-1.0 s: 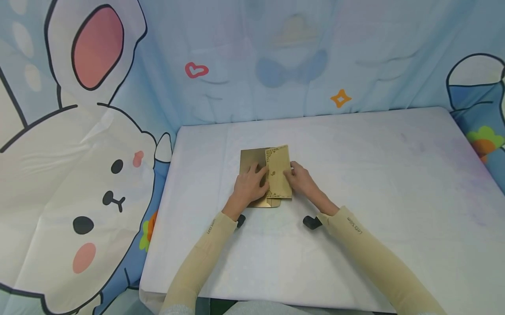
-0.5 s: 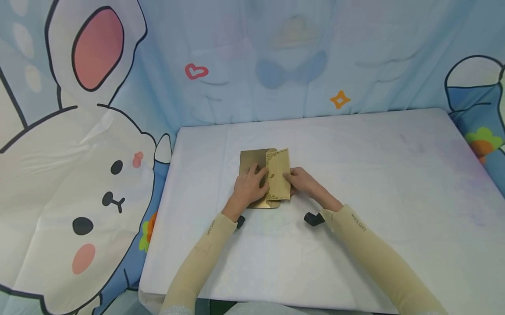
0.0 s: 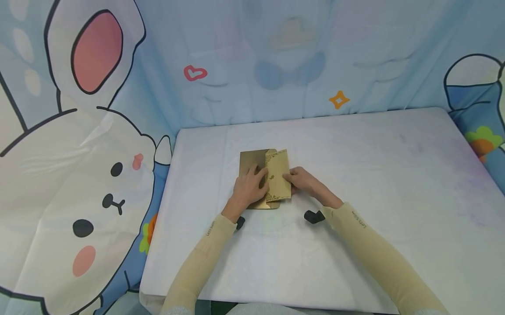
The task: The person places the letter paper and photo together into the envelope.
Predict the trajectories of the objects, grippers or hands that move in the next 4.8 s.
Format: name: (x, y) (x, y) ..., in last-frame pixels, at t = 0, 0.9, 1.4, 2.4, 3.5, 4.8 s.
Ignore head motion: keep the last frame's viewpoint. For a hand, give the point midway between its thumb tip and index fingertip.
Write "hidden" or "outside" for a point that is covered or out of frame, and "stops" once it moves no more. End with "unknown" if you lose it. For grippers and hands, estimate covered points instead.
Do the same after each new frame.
folded tan patterned letter paper: (279, 175) (278, 173) (277, 175) (271, 176) (268, 175) (266, 173)
right hand: (296, 178) (296, 175) (295, 178) (284, 176) (283, 174) (278, 169)

